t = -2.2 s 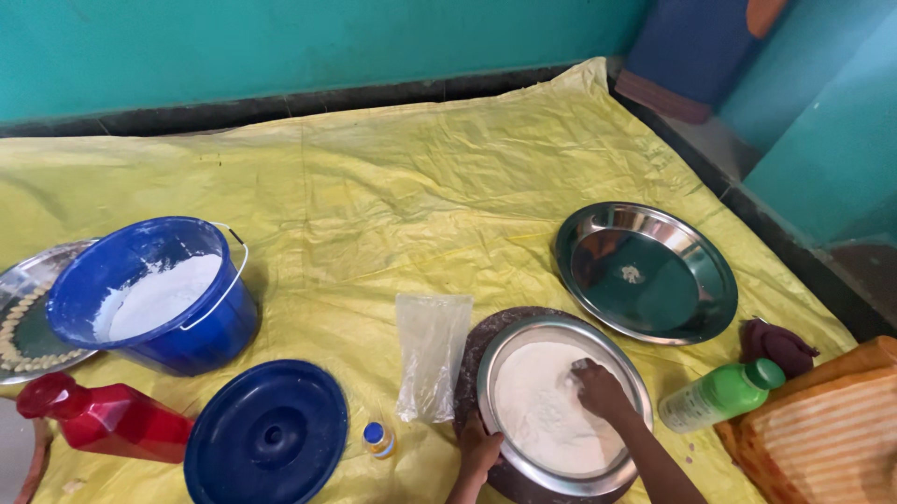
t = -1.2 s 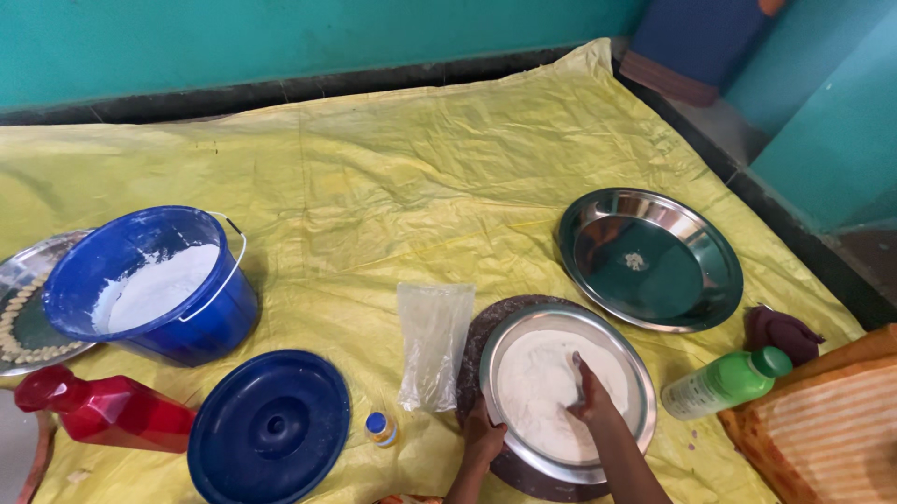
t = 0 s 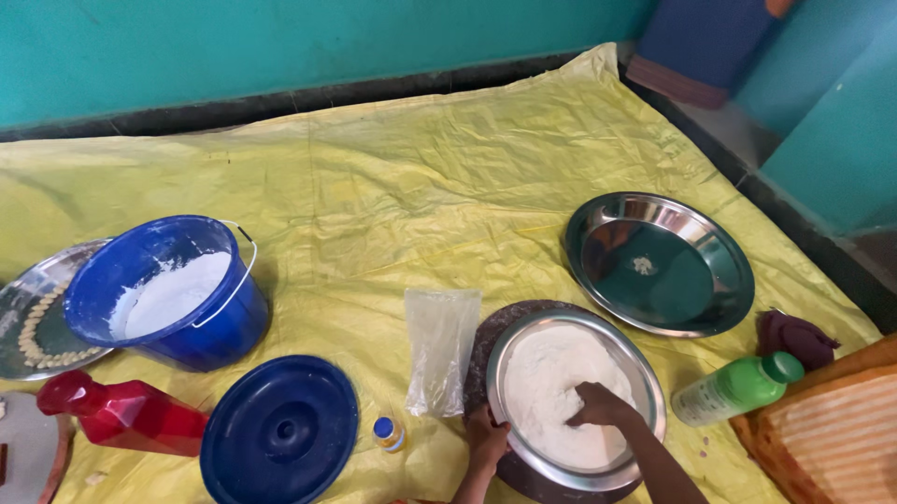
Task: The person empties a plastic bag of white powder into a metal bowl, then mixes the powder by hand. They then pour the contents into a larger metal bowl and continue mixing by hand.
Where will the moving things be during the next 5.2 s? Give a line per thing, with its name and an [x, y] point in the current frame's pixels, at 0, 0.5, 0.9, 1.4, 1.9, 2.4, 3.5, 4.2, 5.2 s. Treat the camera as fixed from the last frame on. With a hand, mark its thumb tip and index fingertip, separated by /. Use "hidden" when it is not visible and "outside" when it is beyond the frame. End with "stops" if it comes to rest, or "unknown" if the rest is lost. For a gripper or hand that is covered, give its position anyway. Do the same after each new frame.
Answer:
small steel bowl of white powder: [575, 399] [576, 388] [572, 389] [570, 388] [575, 389] [575, 388] [569, 382] stops
left hand: [507, 424]/[502, 408] [523, 428]/[511, 413] [524, 434]/[507, 407] [519, 424]/[498, 411] [516, 424]/[500, 412] [557, 450]/[526, 438] [501, 408]/[489, 373] [518, 429]/[499, 406] [546, 436]/[501, 412]
right hand: [565, 424]/[575, 400] [584, 402]/[615, 404] [584, 367]/[597, 393] [580, 350]/[591, 352] [573, 380]/[608, 388] [581, 358]/[591, 370] [584, 375]/[591, 392] [595, 362]/[617, 362] [575, 335]/[577, 332]

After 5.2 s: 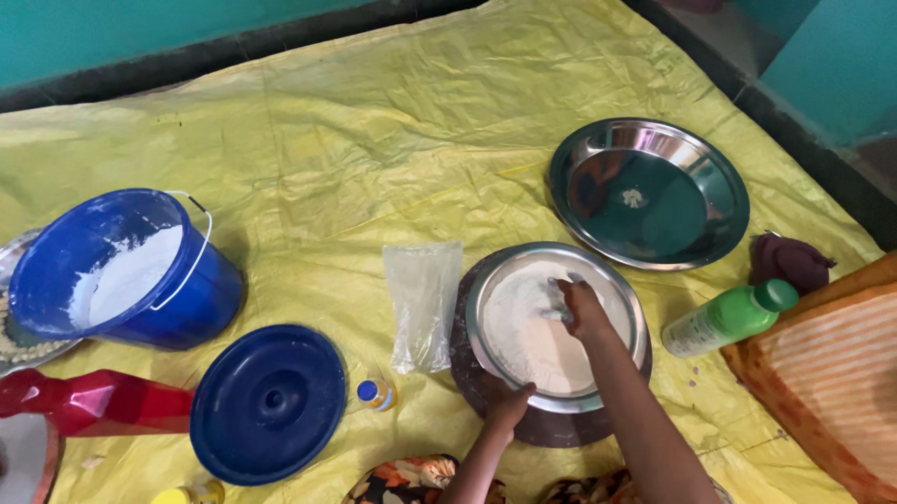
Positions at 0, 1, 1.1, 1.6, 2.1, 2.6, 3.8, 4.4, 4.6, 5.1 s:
left hand: [535, 382]/[489, 363] [524, 386]/[489, 366] [522, 377]/[480, 360] [488, 350]/[469, 354] [512, 377]/[484, 359] [515, 385]/[484, 366] [512, 372]/[492, 365] [504, 366]/[468, 353] [506, 372]/[477, 352] [501, 369]/[475, 348]
right hand: [558, 282]/[561, 278] [579, 298]/[571, 314] [570, 294]/[566, 300] [555, 318]/[570, 305] [571, 352]/[597, 356] [571, 308]/[565, 316] [544, 299]/[564, 303] [552, 324]/[564, 300] [542, 327]/[565, 307] [553, 348]/[555, 320]

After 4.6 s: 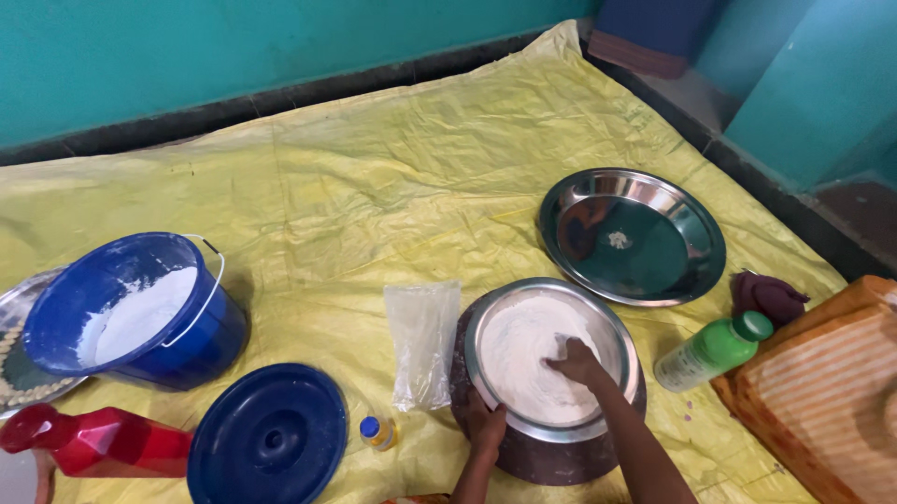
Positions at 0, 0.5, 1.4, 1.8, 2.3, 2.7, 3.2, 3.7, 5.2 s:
left hand: [504, 407]/[476, 387] [500, 404]/[473, 382] [500, 403]/[470, 379] [501, 404]/[473, 380] [485, 384]/[469, 348] [490, 389]/[470, 354] [487, 387]/[468, 354] [484, 387]/[473, 353] [480, 392]/[476, 379]
right hand: [539, 362]/[561, 342] [551, 382]/[552, 355] [535, 345]/[556, 366] [571, 318]/[560, 317] [539, 365]/[540, 335] [511, 404]/[504, 379] [560, 384]/[542, 367] [525, 397]/[497, 359] [518, 362]/[527, 329]

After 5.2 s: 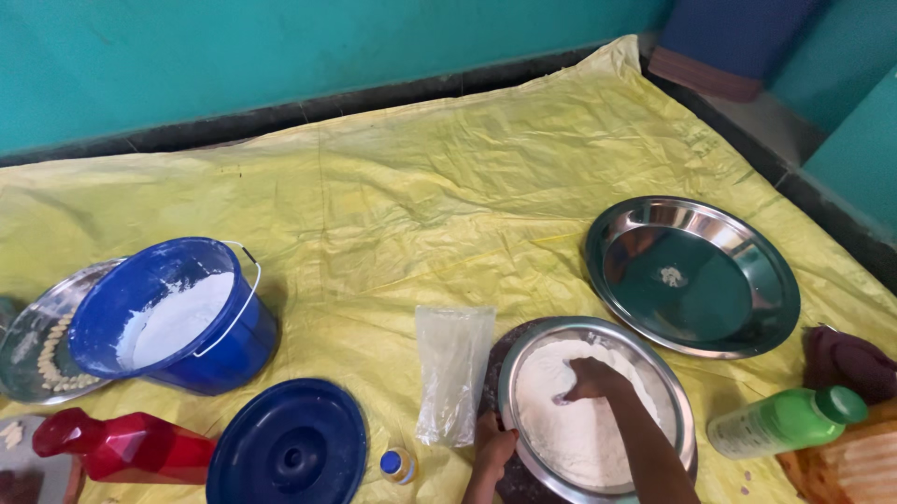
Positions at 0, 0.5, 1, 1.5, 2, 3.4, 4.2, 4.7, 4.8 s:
right hand: [558, 404]/[569, 367] [602, 447]/[582, 412] [569, 401]/[556, 362] [548, 442]/[536, 404] [602, 403]/[589, 379] [593, 399]/[624, 385] [556, 416]/[575, 389] [622, 417]/[600, 409] [599, 433]/[577, 424]

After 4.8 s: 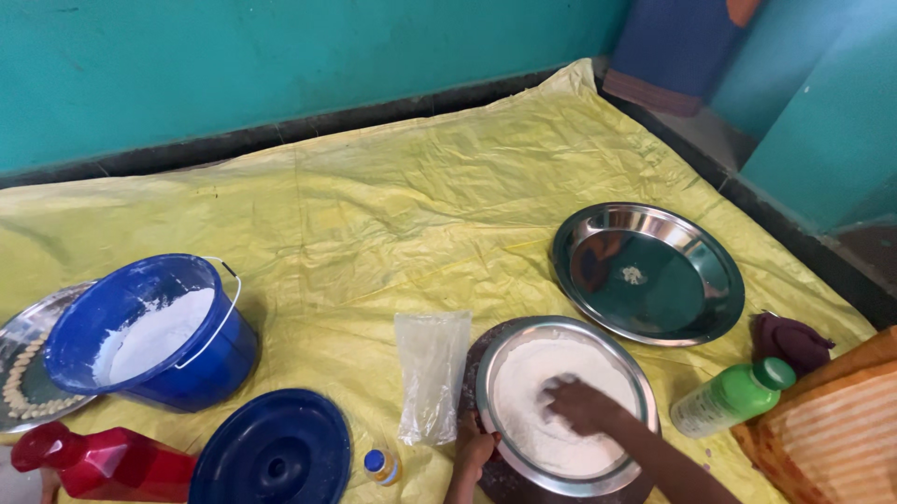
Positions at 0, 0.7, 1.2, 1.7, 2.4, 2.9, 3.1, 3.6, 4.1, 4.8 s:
left hand: [496, 436]/[485, 413] [494, 439]/[483, 418] [504, 434]/[483, 412] [500, 436]/[484, 418] [508, 437]/[490, 415] [505, 439]/[492, 419] [500, 424]/[476, 401] [487, 410]/[458, 389] [494, 398]/[462, 389] [496, 394]/[479, 380]
right hand: [571, 423]/[551, 416] [583, 403]/[573, 396] [580, 393]/[598, 384] [550, 382]/[592, 401] [569, 399]/[586, 408] [549, 376]/[550, 395] [561, 366]/[568, 369] [583, 379]/[608, 357] [564, 380]/[598, 369] [553, 385]/[552, 369]

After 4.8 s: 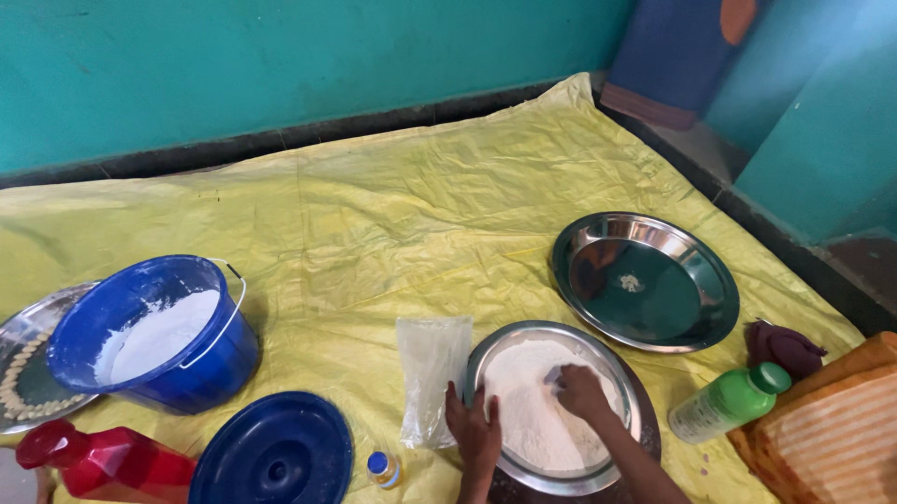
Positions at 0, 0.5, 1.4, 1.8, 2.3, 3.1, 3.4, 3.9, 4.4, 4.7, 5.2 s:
small steel bowl of white powder: [552, 409] [552, 412] [543, 414] [545, 406] [546, 405] [545, 391] [549, 391] [550, 394] [552, 400] [555, 409] [525, 386]
large shallow steel bowl: [645, 281] [645, 281] [645, 281] [645, 281] [645, 281] [639, 273] [645, 276] [654, 276] [617, 271] [627, 270] [639, 273]
left hand: [497, 398]/[480, 384] [527, 409]/[494, 355] [436, 365]/[455, 367] [459, 366]/[471, 366] [466, 348]/[464, 344] [458, 379]/[466, 373] [457, 378]/[463, 372] [443, 371]/[451, 365] [462, 378]/[469, 380] [488, 406]/[477, 406] [481, 413]/[474, 417]
right hand: [552, 390]/[552, 374] [561, 359]/[555, 339] [593, 390]/[609, 391] [616, 382]/[621, 375] [598, 380]/[590, 361] [636, 328]/[629, 327] [636, 325]/[627, 324] [647, 305]/[636, 305] [654, 313]/[647, 323] [675, 316]/[676, 324] [683, 323]/[691, 331]

